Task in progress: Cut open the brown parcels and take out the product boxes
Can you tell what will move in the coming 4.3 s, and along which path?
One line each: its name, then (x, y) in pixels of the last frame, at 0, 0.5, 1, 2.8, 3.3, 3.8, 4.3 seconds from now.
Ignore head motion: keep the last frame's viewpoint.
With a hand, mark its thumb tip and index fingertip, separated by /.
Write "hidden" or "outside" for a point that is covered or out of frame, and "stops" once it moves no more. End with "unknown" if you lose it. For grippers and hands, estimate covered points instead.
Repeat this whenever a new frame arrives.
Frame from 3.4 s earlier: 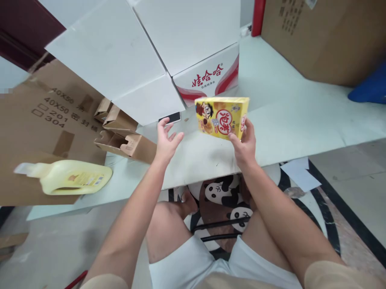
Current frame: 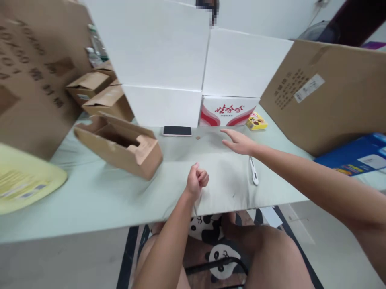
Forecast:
open brown cardboard parcel: (121, 145) (119, 149) (174, 131) (258, 120) stops
left hand: (200, 160)/(196, 180) (194, 162)/(188, 183) (212, 177)/(199, 190) (213, 164)/(205, 180) (148, 160)/(158, 181) (130, 160)/(144, 178) (127, 160)/(144, 180)
right hand: (221, 142)/(217, 133) (141, 163)/(124, 154) (189, 154)/(192, 146) unknown

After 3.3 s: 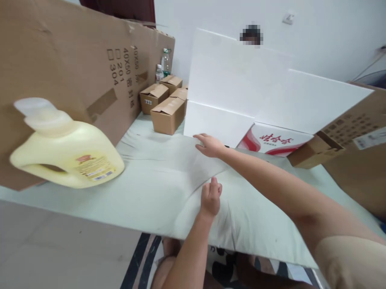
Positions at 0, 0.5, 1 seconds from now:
left hand: (215, 174)/(214, 196) (191, 167)/(197, 187) (191, 167)/(198, 190)
right hand: (196, 145)/(192, 137) (159, 124)/(159, 115) (163, 126)/(165, 116)

